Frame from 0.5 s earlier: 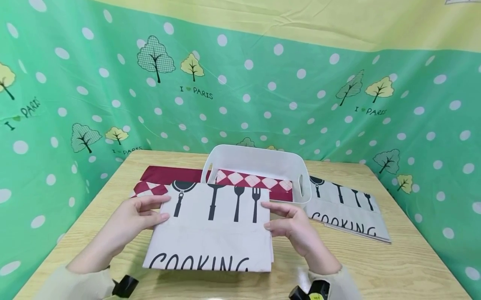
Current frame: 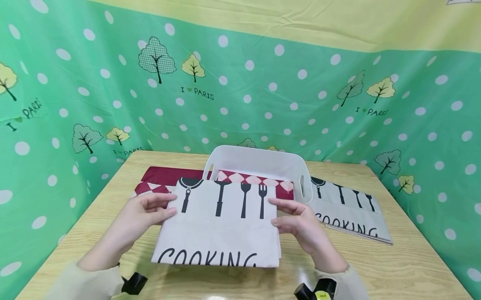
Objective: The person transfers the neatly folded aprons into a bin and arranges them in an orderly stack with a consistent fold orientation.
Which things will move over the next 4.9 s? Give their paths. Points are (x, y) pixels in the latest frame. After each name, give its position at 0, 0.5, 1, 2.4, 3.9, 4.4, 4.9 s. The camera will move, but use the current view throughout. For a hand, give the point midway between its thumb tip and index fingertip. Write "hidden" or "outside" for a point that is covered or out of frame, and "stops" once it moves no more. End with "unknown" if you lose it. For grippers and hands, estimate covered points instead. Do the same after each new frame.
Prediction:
folded white COOKING apron: (221, 220) (230, 216) (237, 209) (247, 194) (253, 184) (254, 178) (256, 175)
left hand: (172, 205) (181, 199) (188, 192) (198, 176) (208, 168) (211, 163) (213, 160)
right hand: (267, 212) (277, 208) (286, 202) (297, 186) (299, 177) (300, 172) (299, 168)

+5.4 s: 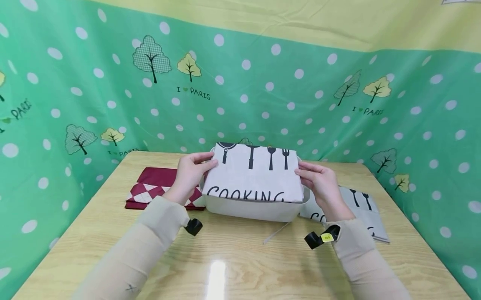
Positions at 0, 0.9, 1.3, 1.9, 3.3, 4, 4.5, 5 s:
folded white COOKING apron: (253, 172) (255, 170) (253, 173) (252, 190) stops
left hand: (211, 156) (214, 154) (215, 157) (213, 159) (214, 157) (217, 169) (222, 182) (226, 196)
right hand: (296, 166) (295, 165) (294, 168) (295, 171) (305, 167) (318, 178) (321, 185) (326, 191)

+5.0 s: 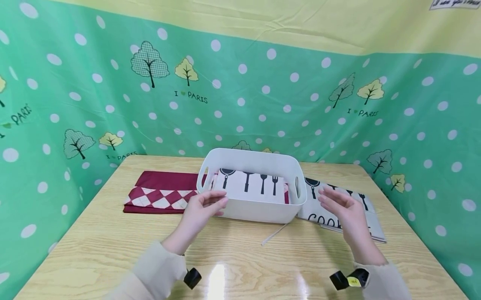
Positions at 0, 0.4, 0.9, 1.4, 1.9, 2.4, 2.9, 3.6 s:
folded white COOKING apron: (329, 212) (329, 212) (329, 212) (329, 212) (329, 212) (329, 212) (329, 212) (339, 207)
left hand: (223, 198) (230, 204) (239, 214) (248, 219) (256, 222) (267, 222) (273, 223) (277, 228)
right hand: (322, 191) (327, 194) (338, 198) (347, 198) (356, 200) (364, 203) (368, 206) (363, 220)

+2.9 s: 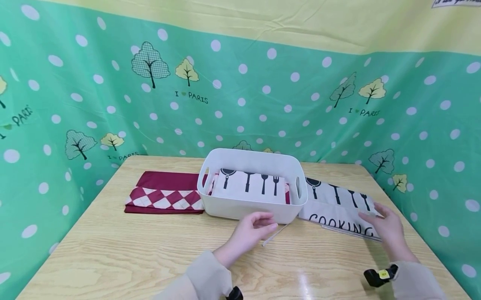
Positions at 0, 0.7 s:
right hand: (370, 206) (364, 220)

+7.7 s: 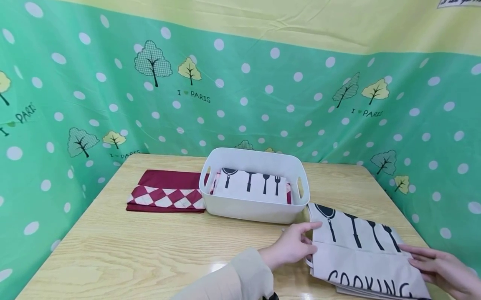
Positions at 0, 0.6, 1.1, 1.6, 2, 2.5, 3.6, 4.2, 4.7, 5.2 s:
folded white COOKING apron: (364, 252) (368, 248) (363, 241) (356, 236) (347, 229) (336, 221) (303, 211) (288, 208) (279, 207) (270, 206)
left hand: (319, 239) (327, 236) (321, 229) (313, 222) (302, 216) (288, 208) (252, 196) (236, 193) (228, 193) (220, 193)

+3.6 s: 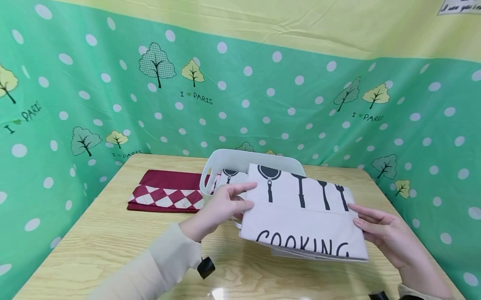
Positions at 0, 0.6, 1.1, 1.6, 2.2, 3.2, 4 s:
folded white COOKING apron: (303, 212) (288, 209) (279, 208) (270, 207) (266, 201) (266, 181) (261, 171)
left hand: (253, 196) (237, 194) (229, 194) (221, 193) (217, 187) (217, 168) (215, 157)
right hand: (353, 214) (336, 210) (327, 209) (315, 206) (309, 198) (309, 178) (305, 164)

